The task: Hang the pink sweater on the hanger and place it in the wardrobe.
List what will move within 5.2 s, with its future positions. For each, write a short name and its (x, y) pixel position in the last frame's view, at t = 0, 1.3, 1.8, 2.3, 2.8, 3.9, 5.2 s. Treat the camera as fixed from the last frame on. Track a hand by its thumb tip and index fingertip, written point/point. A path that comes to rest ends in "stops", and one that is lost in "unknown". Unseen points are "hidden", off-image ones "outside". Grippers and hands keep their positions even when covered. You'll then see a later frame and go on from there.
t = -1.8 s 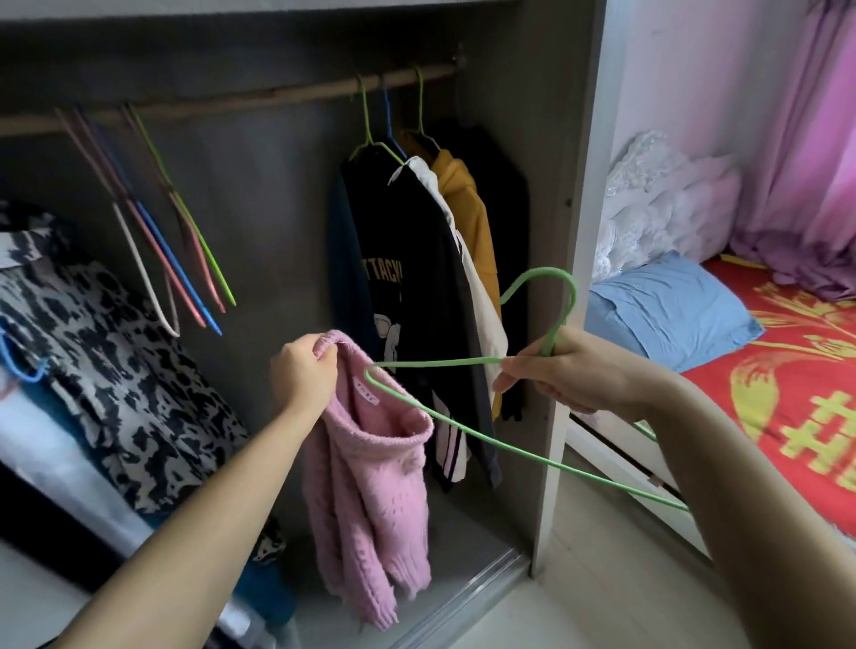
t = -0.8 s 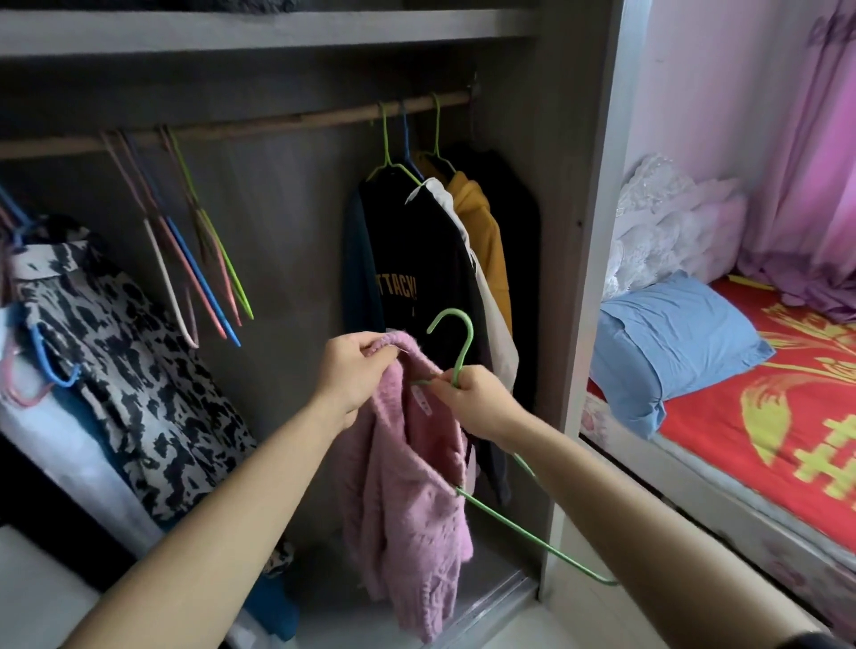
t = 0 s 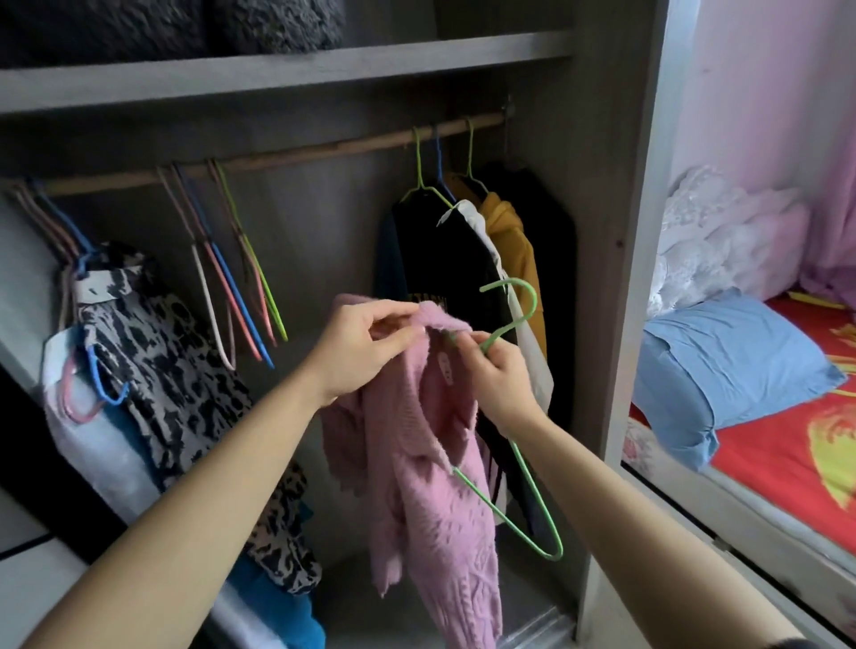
pink knit sweater: (421, 468) (454, 488) (443, 465) (448, 466) (466, 472) (506, 477) (483, 445)
pale green wire hanger: (468, 401) (514, 383) (512, 352) (479, 337) (485, 347) (525, 349) (416, 266)
left hand: (417, 325)/(422, 312) (438, 322)/(425, 362) (425, 285)/(421, 321) (396, 295)/(387, 323) (403, 313)/(385, 347) (376, 325)/(368, 367) (388, 271)/(386, 272)
right hand: (461, 334)/(453, 359) (509, 337)/(519, 374) (537, 459)/(533, 429) (599, 456)/(615, 457) (644, 426)/(645, 419) (549, 334)/(542, 333) (476, 269)/(507, 291)

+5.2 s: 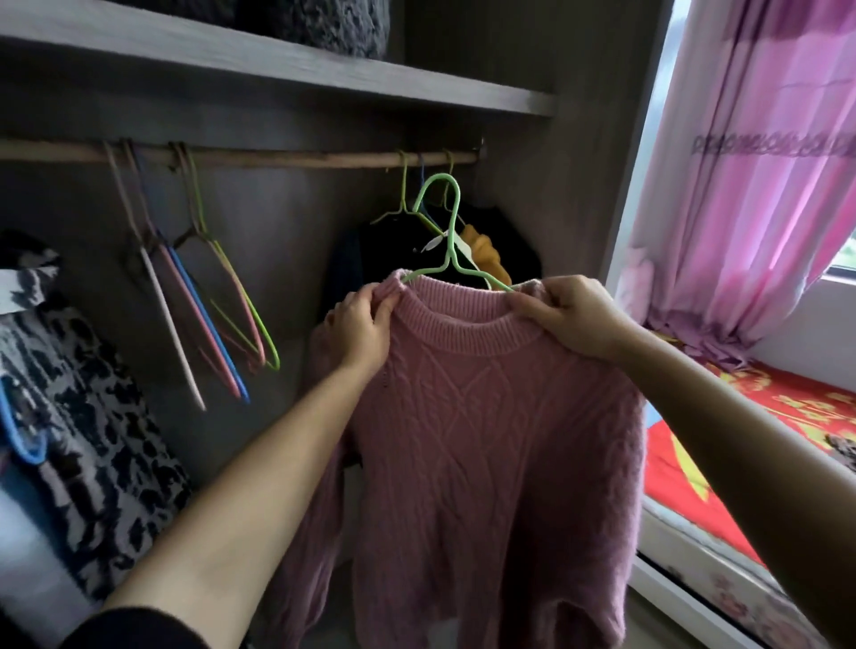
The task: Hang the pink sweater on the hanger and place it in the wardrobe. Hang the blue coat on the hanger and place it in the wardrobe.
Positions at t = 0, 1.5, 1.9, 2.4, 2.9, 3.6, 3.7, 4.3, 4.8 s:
pink knit sweater: (468, 468) (416, 373) stops
pale green wire hanger: (452, 288) (358, 216) stops
left hand: (392, 291)/(381, 291) (407, 291)/(395, 265) (660, 430)/(650, 385) outside outside outside outside outside outside
right hand: (510, 294)/(530, 316) (502, 336)/(516, 309) (812, 508)/outside outside outside outside outside outside outside

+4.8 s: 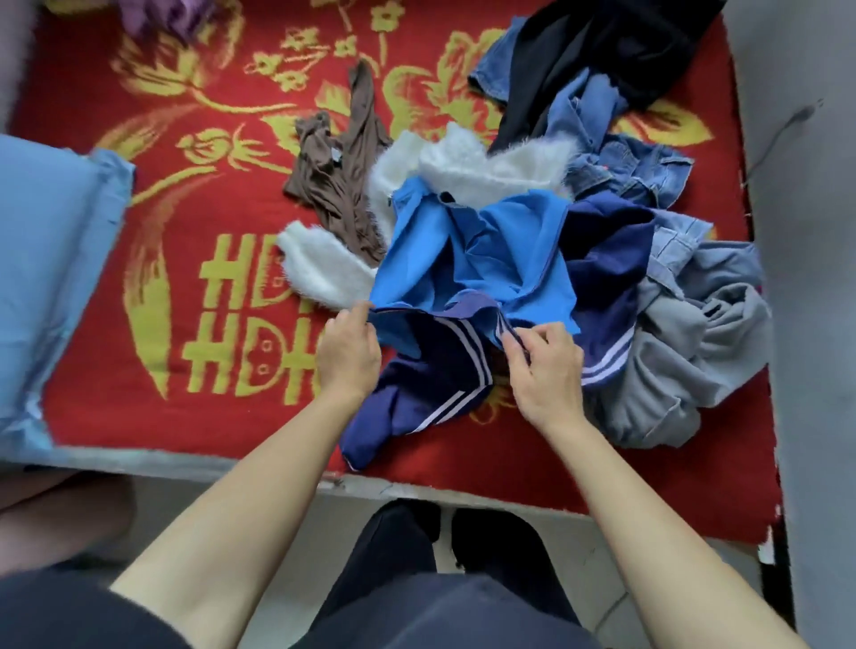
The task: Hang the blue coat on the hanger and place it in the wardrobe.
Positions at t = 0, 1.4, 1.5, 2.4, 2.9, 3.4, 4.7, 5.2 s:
blue jacket with striped trim: (475, 294) outside outside outside outside outside hidden outside
left hand: (363, 325)/(367, 311) outside outside outside unknown
right hand: (510, 338)/(511, 335) outside outside outside unknown

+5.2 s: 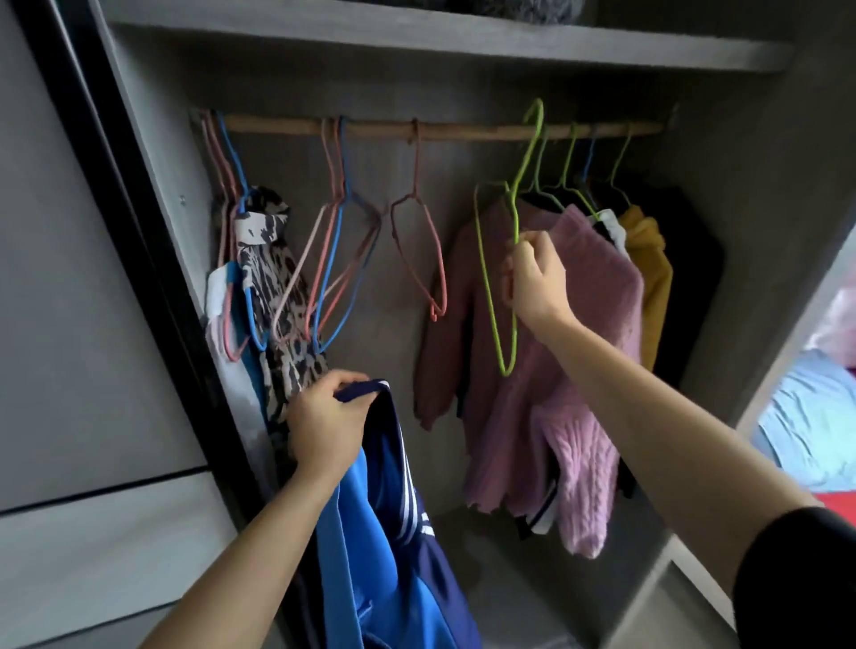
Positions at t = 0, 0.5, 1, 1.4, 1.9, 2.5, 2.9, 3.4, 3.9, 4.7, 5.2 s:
blue jacket with striped trim: (388, 535) (424, 592) (476, 555) (513, 521) (539, 556) (525, 524) (548, 484) (536, 516) (526, 488) (527, 509) (528, 494)
lime green wire hanger: (503, 261) (573, 483) (605, 536) (595, 511) (566, 534) (576, 451) (575, 432) (570, 427) (581, 395) (556, 355) (570, 350)
left hand: (374, 391)/(371, 385) (435, 413)/(408, 434) (469, 419)/(446, 435) (482, 422)/(461, 435) (470, 371)/(473, 377) (510, 411)/(490, 397) (472, 368)/(484, 356) (534, 368)/(542, 354) (565, 333)/(529, 327) (530, 334)/(501, 334) (520, 327)/(519, 321)
right hand: (515, 249)/(509, 255) (577, 457)/(589, 475) (612, 501)/(611, 537) (613, 460)/(603, 483) (560, 486)/(571, 520) (607, 391)/(584, 405) (591, 380)/(571, 393) (593, 367)/(572, 382) (615, 334)/(601, 370) (570, 436)/(567, 412) (558, 447)/(560, 425)

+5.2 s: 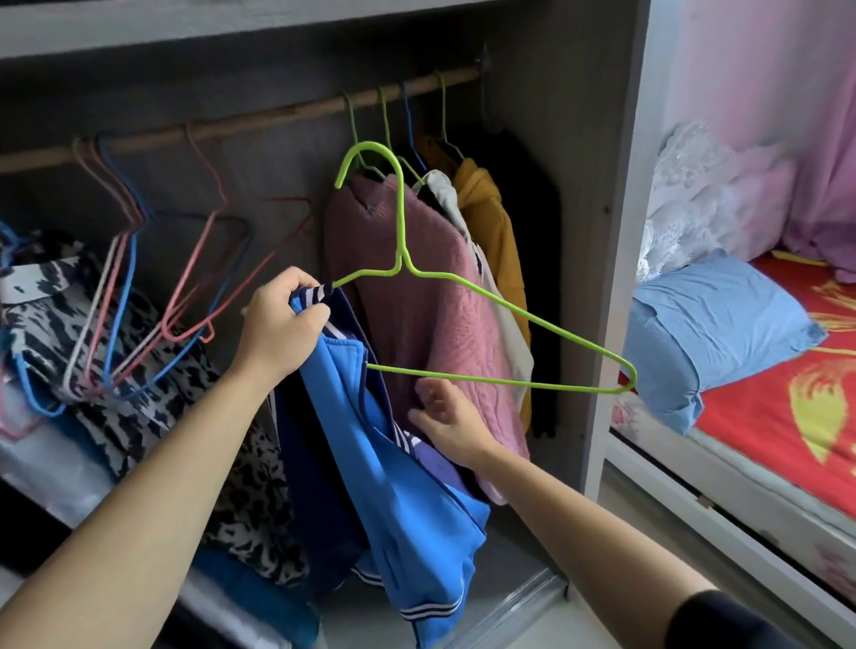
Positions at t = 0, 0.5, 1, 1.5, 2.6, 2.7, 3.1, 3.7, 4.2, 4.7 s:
blue jacket with striped trim: (374, 468) (385, 472) (402, 486) (407, 484) (461, 502) (461, 502) (475, 485) (477, 454) (419, 483) (387, 437)
lime green wire hanger: (408, 314) (399, 329) (381, 333) (401, 381) (457, 359) (462, 364) (469, 317) (469, 267) (436, 281) (365, 241)
left hand: (318, 310)/(319, 303) (308, 326)/(310, 314) (326, 319)/(306, 333) (325, 351)/(305, 357) (378, 316)/(366, 351) (378, 315)/(367, 349) (386, 316)/(399, 316) (365, 254)/(362, 244) (372, 302)/(365, 298) (296, 258)/(297, 245)
right hand: (416, 411)/(420, 388) (452, 376)/(446, 377) (495, 400)/(494, 390) (541, 348)/(523, 348) (489, 352)/(482, 337) (502, 347)/(504, 341) (506, 300)/(510, 306) (511, 246)/(518, 248) (473, 254)/(484, 255) (373, 213)/(394, 215)

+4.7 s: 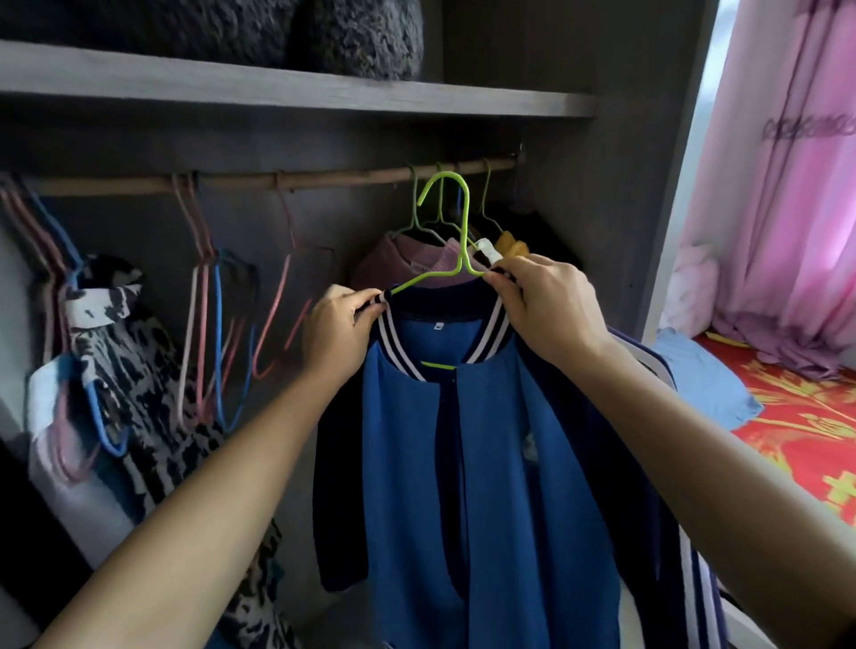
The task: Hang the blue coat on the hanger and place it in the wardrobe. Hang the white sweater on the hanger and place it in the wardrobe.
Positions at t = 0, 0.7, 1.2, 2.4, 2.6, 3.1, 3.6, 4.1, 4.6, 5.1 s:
blue jacket with striped trim: (488, 475) (447, 355) (445, 357) (657, 522) hidden hidden hidden hidden hidden hidden
lime green wire hanger: (457, 292) (399, 225) (394, 235) hidden hidden hidden hidden hidden hidden hidden
left hand: (378, 303)/(375, 291) (354, 245)/(354, 247) (352, 252)/(353, 244) outside outside outside outside outside outside outside
right hand: (491, 268)/(497, 271) (427, 207)/(426, 211) (420, 222)/(425, 217) outside outside outside outside outside outside outside

